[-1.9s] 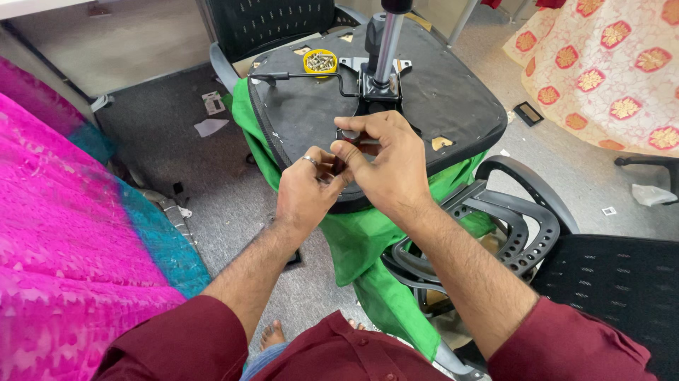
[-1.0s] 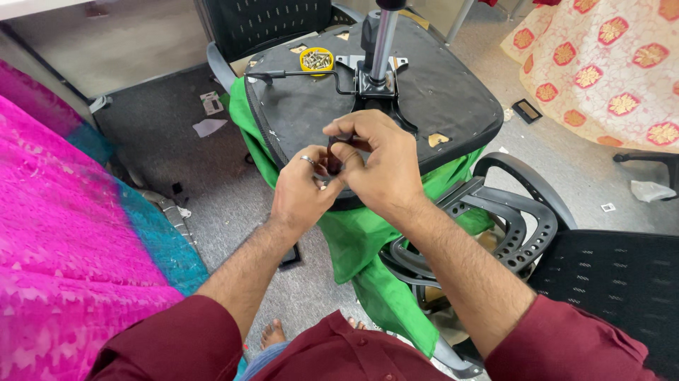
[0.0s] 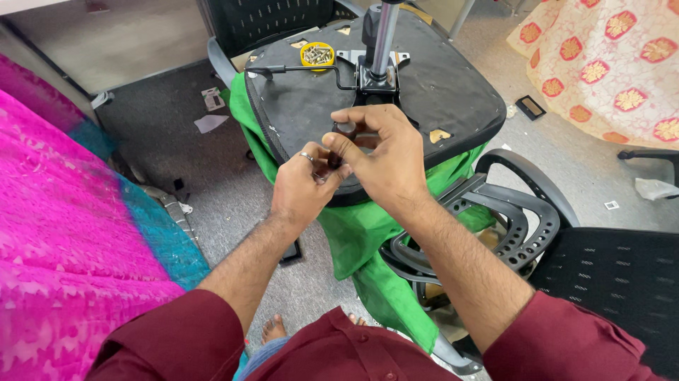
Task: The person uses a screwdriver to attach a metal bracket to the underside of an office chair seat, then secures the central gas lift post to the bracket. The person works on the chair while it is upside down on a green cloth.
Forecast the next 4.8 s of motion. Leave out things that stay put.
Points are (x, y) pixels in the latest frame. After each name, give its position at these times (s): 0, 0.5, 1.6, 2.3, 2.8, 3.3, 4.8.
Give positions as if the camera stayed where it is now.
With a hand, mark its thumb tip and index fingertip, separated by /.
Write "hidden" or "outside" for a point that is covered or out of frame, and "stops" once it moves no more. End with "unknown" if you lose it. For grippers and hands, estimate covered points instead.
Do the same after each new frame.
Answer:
left hand: (348, 169)/(332, 160) (347, 168)/(330, 157) (348, 169)/(327, 161) (347, 168)/(328, 161) (346, 165)/(329, 150) (341, 164)/(332, 151) (331, 195)/(323, 156)
right hand: (334, 139)/(340, 116) (333, 134)/(335, 114) (326, 138)/(330, 122) (328, 144)/(333, 121) (335, 137)/(333, 118) (334, 141)/(331, 118) (356, 133)/(367, 99)

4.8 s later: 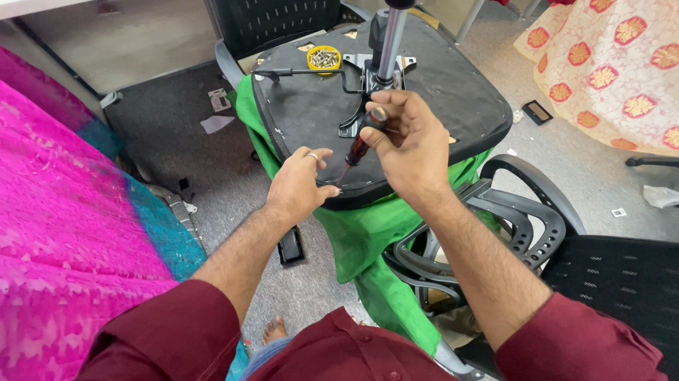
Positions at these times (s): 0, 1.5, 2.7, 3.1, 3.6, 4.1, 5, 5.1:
red and black handled screwdriver: (358, 149) (372, 131) (387, 141) (375, 136) stops
small metal screw: hidden (350, 179) (340, 176) (339, 171) (340, 176) (342, 175) (332, 178) (332, 176)
left hand: (337, 193)/(330, 154) (341, 181)/(337, 180) (345, 182)/(336, 178) (347, 186)/(337, 170) (347, 188)/(343, 175) (343, 183)/(341, 171) (340, 180)/(333, 173) (342, 179)/(333, 173)
right hand: (364, 131)/(376, 98) (383, 118)/(393, 96) (423, 135)/(435, 135) (340, 176)/(347, 165) (345, 177)/(346, 170) (344, 180)/(343, 165) (334, 174)/(338, 167) (334, 174)/(342, 171)

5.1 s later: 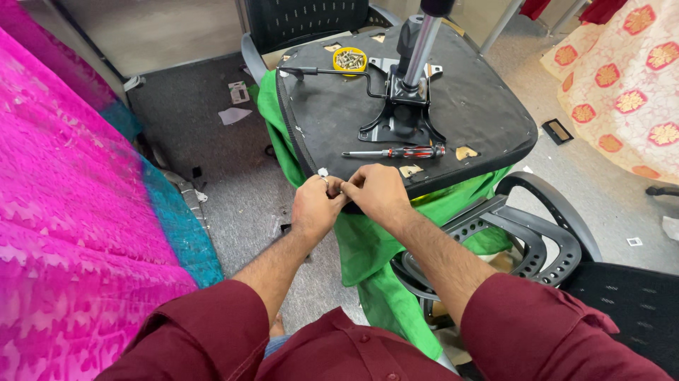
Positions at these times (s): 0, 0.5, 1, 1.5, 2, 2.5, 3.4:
small metal screw: (342, 189) (342, 190) (341, 190) (341, 191) (345, 177) (339, 174) hidden
left hand: (352, 193)/(342, 187) (355, 198)/(344, 190) (353, 193)/(340, 190) (351, 199)/(341, 191) (347, 200)/(339, 175) (332, 176)/(336, 173) (320, 183)/(322, 178)
right hand: (344, 187)/(352, 185) (347, 192)/(348, 183) (341, 187)/(352, 190) (345, 192)/(342, 185) (353, 182)/(352, 174) (346, 176)/(344, 172) (398, 85)/(396, 87)

